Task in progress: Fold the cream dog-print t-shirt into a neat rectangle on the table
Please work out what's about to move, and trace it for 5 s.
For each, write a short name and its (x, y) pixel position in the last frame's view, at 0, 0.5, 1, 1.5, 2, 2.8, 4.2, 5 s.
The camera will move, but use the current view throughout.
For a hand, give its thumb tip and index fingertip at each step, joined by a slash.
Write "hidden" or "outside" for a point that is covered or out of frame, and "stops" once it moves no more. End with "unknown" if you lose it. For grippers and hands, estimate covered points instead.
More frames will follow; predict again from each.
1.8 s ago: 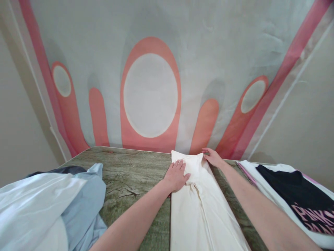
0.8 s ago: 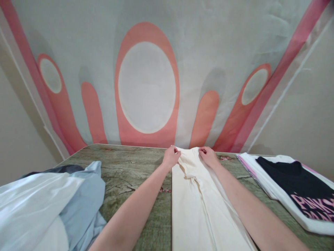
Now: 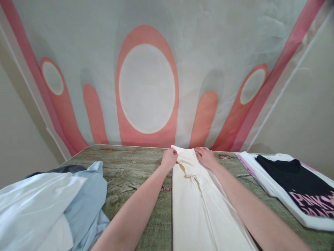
cream t-shirt: (201, 199) (202, 199) (205, 200) (206, 203) (206, 206) (206, 209) (208, 215) (207, 217)
left hand: (176, 155)/(177, 154) (184, 158)/(177, 148) (186, 162)/(186, 152) (186, 158)/(186, 154) (183, 160)/(185, 158) (191, 165)/(190, 155) (204, 173)/(204, 165) (204, 201)/(198, 178)
right hand: (197, 152)/(194, 150) (198, 154)/(196, 150) (203, 160)/(200, 155) (195, 177)/(191, 174) (197, 180)/(193, 178) (205, 174)/(197, 173) (205, 171)/(204, 162) (205, 171)/(205, 162)

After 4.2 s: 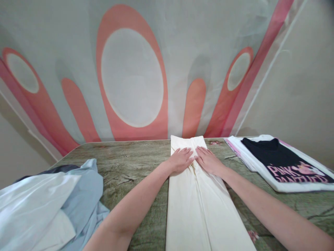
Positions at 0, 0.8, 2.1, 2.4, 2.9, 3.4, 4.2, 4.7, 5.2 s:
left hand: (194, 159)/(195, 152) (194, 183)/(189, 164) (194, 187)/(192, 172) (193, 187)/(193, 174) (192, 187)/(192, 177) (193, 187)/(196, 176) (196, 170)/(199, 161) (193, 166)/(195, 166) (192, 166)/(196, 164)
right hand: (196, 157)/(195, 149) (196, 157)/(196, 149) (192, 166)/(192, 167) (191, 165)/(192, 167) (195, 170)/(196, 174) (199, 156)/(193, 149) (195, 162)/(190, 155) (198, 158)/(197, 148) (200, 153)/(200, 144)

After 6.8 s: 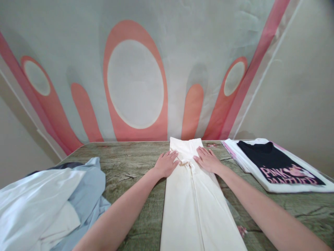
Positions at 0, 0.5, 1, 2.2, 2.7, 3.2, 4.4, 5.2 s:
cream t-shirt: (195, 195) (194, 194) (196, 199) (181, 191) (184, 198) (183, 197) (181, 195) (181, 201)
right hand: (195, 157)/(197, 149) (196, 159)/(197, 152) (193, 161)/(194, 153) (176, 155)/(176, 149) (188, 195)/(185, 175) (184, 174)/(182, 160) (167, 187)/(163, 171) (169, 211)/(158, 189)

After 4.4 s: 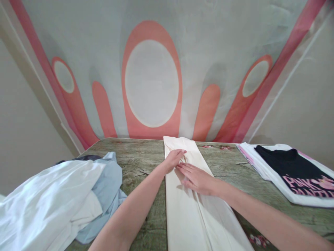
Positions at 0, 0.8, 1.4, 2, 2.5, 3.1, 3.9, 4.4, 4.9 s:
cream t-shirt: (195, 195) (196, 200) (196, 200) (193, 189) (198, 186) (215, 188) (217, 187) (209, 182) (205, 178)
left hand: (184, 151)/(187, 152) (182, 148)/(186, 150) (180, 146)/(185, 150) (183, 152)/(186, 152) (189, 161)/(185, 153) (199, 200)/(191, 178) (172, 182)/(168, 171) (172, 167)/(170, 157) (155, 158)/(156, 154)
right hand: (183, 185)/(177, 169) (188, 209)/(175, 186) outside/(159, 225) (175, 207)/(170, 183) (191, 219)/(180, 192) (239, 223)/(221, 209) (189, 211)/(180, 186) (176, 157)/(170, 154) (169, 151)/(167, 153)

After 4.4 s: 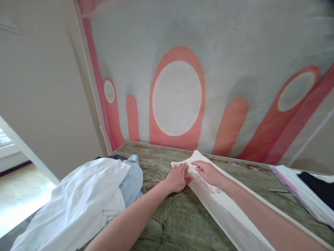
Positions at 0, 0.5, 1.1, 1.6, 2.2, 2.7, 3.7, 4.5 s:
cream t-shirt: (235, 204) (229, 197) (229, 199) (228, 199) (228, 199) (229, 199) stops
left hand: (191, 177)/(189, 166) (174, 166)/(175, 162) (174, 165)/(175, 164) (174, 163)/(172, 164) (190, 173)/(188, 163) (190, 176)/(189, 164) (198, 177)/(196, 167) (197, 181)/(195, 170)
right hand: (196, 167)/(190, 164) (188, 161)/(186, 162) (187, 162)/(187, 163) (188, 161)/(188, 162) (188, 161)/(186, 161) (200, 157)/(198, 156) (197, 158)/(192, 153) (192, 161)/(193, 154)

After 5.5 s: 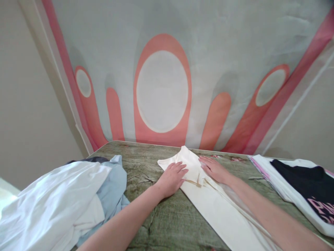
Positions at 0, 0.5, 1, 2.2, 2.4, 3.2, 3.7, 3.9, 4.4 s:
cream t-shirt: (222, 198) (222, 200) (223, 202) (224, 202) (224, 203) (224, 201) (227, 205) (227, 205) (229, 210)
left hand: (186, 180)/(189, 173) (177, 173)/(179, 173) (173, 170)/(172, 165) (185, 180)/(192, 175) (187, 186)/(191, 175) (186, 180)/(185, 167) (186, 176)/(186, 165) (188, 168)/(190, 160) (215, 174)/(215, 165)

